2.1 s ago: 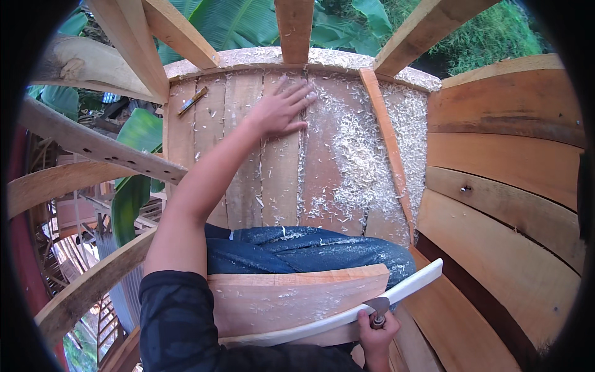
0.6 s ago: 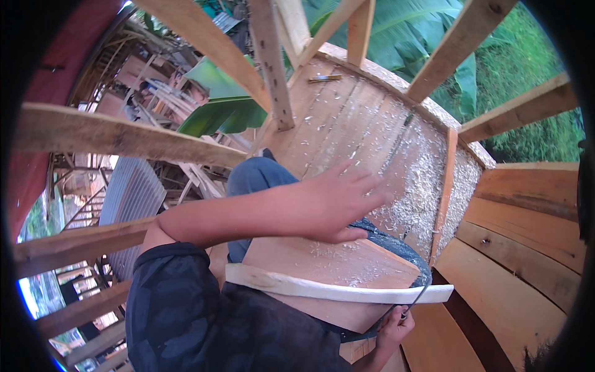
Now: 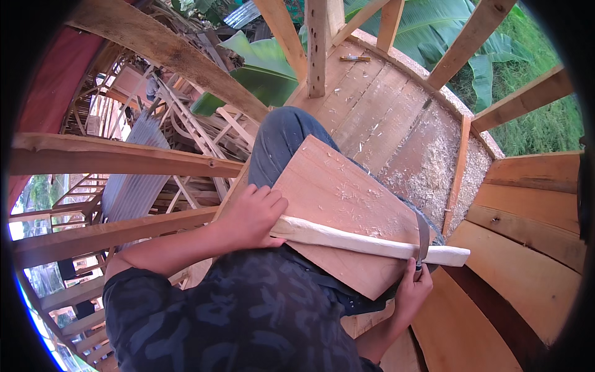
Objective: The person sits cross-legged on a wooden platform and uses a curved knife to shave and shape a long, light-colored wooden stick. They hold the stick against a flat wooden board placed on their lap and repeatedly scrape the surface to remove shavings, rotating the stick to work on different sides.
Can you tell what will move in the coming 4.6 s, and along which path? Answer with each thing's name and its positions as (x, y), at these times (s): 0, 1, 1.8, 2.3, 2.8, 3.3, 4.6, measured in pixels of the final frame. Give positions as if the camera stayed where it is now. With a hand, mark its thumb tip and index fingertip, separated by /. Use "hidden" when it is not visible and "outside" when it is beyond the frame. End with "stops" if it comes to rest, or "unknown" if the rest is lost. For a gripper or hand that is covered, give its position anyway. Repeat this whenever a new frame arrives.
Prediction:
long pale wooden stick: (364, 244) (374, 228) (377, 226) (379, 226) (376, 232) (379, 233) (379, 218)
curved knife: (423, 242) (371, 249) (381, 234) (382, 232) (399, 235) (393, 234) (410, 228)
left hand: (283, 238)/(280, 211) (283, 248)/(281, 229) (295, 242)/(295, 227) (290, 243)/(292, 229) (284, 242)/(286, 228) (286, 242)/(286, 229) (284, 243)/(294, 230)
right hand: (413, 258)/(411, 270) (374, 268)/(379, 281) (392, 249)/(399, 263) (394, 248)/(402, 268) (399, 251)/(408, 273) (410, 249)/(416, 270) (405, 244)/(411, 266)

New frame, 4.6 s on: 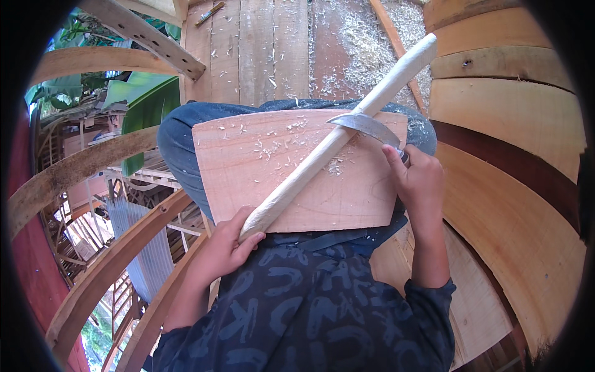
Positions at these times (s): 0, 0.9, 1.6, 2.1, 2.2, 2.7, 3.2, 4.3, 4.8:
curved knife: (374, 129) (335, 177) (336, 176) (392, 144) (342, 181) (389, 140) (415, 121) (389, 116) (380, 106)
left hand: (259, 234)/(260, 215) (268, 237)/(268, 218) (267, 239)/(270, 217) (265, 245)/(255, 224) (267, 241)/(253, 221) (262, 245)/(257, 226) (260, 251)/(257, 233) (261, 256)/(268, 240) (255, 260)/(265, 244)
right hand: (378, 151)/(403, 168) (347, 188)/(382, 194) (353, 186)/(386, 195) (398, 163)/(418, 181) (358, 189)/(388, 199) (389, 163)/(414, 181) (407, 144)/(421, 168) (391, 135)/(414, 158) (387, 124)/(413, 145)

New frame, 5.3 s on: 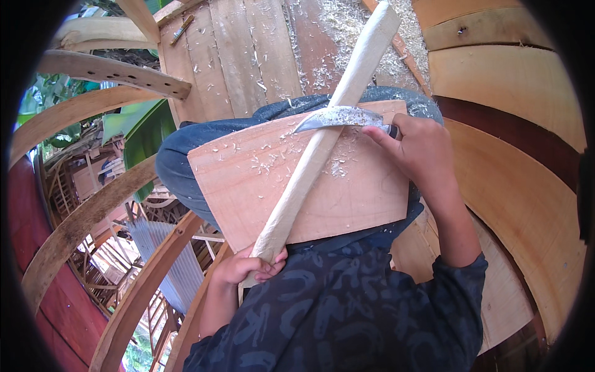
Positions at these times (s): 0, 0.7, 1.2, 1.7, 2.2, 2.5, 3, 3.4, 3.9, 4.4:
long pale wooden stick: (324, 141) (325, 139) (323, 142) (321, 143) (326, 154) (330, 169) (328, 165) (327, 161) (328, 156) (336, 138)
curved knife: (350, 117) (407, 65) (382, 77) (418, 47) (397, 62) (368, 124) (414, 128) (433, 119) (405, 120) (336, 187)
left hand: (267, 271)/(277, 259) (266, 272)/(276, 262) (265, 272)/(277, 263) (264, 275)/(276, 263) (256, 269)/(259, 254) (263, 276)/(250, 254) (255, 265)/(237, 248) (260, 261)/(232, 246) (266, 256)/(236, 244) (294, 245)/(263, 231)
right hand: (369, 124)/(406, 135) (408, 89)/(432, 114) (392, 93)/(424, 114) (413, 68)/(435, 100) (410, 77)/(433, 110) (381, 146)/(413, 159) (413, 151)/(431, 171) (429, 144)/(444, 167) (415, 138)/(433, 158) (349, 200)/(382, 201)

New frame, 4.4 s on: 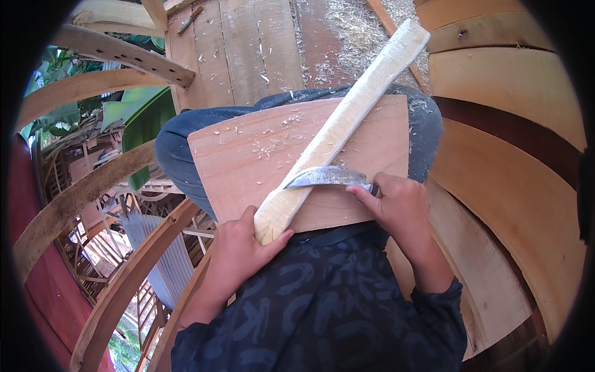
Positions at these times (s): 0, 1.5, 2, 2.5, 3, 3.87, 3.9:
curved knife: (336, 177) (355, 156) (343, 164) (370, 142) (399, 107) (371, 116) (372, 115)
left hand: (290, 234)/(259, 219) (295, 231)/(274, 211) (292, 234)/(275, 217) (287, 234)/(278, 225) (284, 239)/(279, 237) (292, 237)/(282, 225) (292, 237)/(282, 225)
right hand: (349, 190)/(381, 194) (365, 166)/(401, 173) (359, 175)/(393, 180) (376, 160)/(406, 174) (403, 130)/(425, 153) (381, 130)/(414, 145) (380, 129)/(414, 144)

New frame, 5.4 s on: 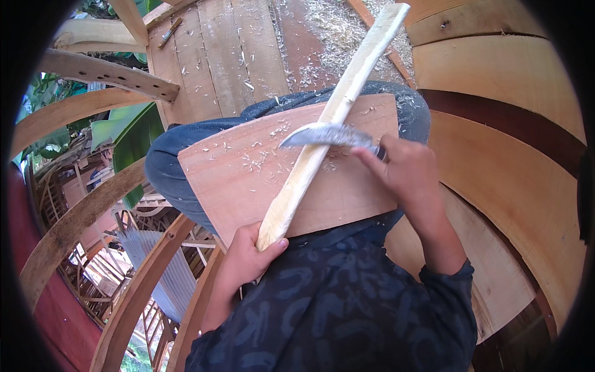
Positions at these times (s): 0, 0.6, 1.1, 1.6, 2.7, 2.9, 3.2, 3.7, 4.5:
long pale wooden stick: (330, 123) (326, 127) (318, 133) (312, 137) (320, 138) (314, 139) (314, 139) (317, 138) (319, 135)
curved knife: (336, 136) (401, 85) (379, 92) (355, 98) (319, 150) (395, 63) (359, 79) (375, 73) (371, 74)
left hand: (286, 243)/(279, 237) (277, 244)/(272, 249) (269, 244)/(268, 257) (263, 238)/(270, 257) (265, 245)/(271, 261) (261, 245)/(268, 263) (262, 245)/(268, 262) (275, 250)/(276, 256) (281, 252)/(275, 251)
right hand: (351, 153)/(388, 160) (391, 109)/(415, 134) (380, 118)/(406, 140) (365, 112)/(398, 127) (350, 142)/(387, 148) (390, 89)/(412, 118) (366, 103)/(397, 123) (376, 97)/(402, 118) (374, 102)/(401, 121)

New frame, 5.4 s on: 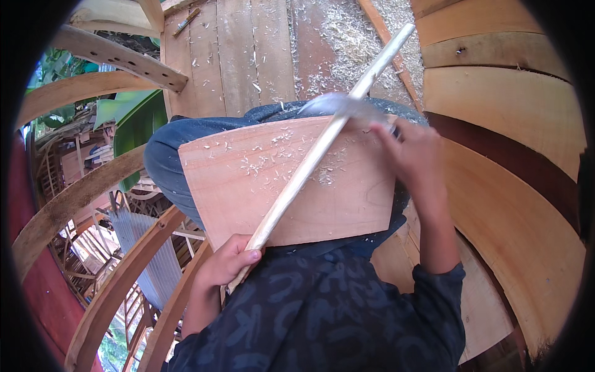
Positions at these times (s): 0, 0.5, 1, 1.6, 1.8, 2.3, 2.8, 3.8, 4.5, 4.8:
long pale wooden stick: (321, 149) (326, 150) (328, 149) (326, 147) (325, 146) (312, 159) (314, 159) (313, 152) (318, 149) (317, 147)
curved knife: (353, 109) (417, 69) (359, 124) (436, 71) (373, 116) (338, 162) (330, 191) (425, 106) (420, 111) (331, 181)
left hand: (259, 251)/(256, 260) (262, 251)/(258, 260) (268, 255)/(262, 253) (268, 251)/(262, 250) (264, 249)/(260, 250) (260, 242)/(239, 221) (268, 239)/(241, 228) (276, 241)/(249, 230) stops
right hand: (372, 125)/(399, 139) (410, 93)/(428, 122) (377, 132)/(402, 145) (426, 91)/(437, 118) (385, 130)/(405, 147) (341, 190)/(363, 193) (339, 204)/(369, 204) (417, 129)/(433, 153) (417, 135)/(433, 154) (342, 186)/(376, 184)

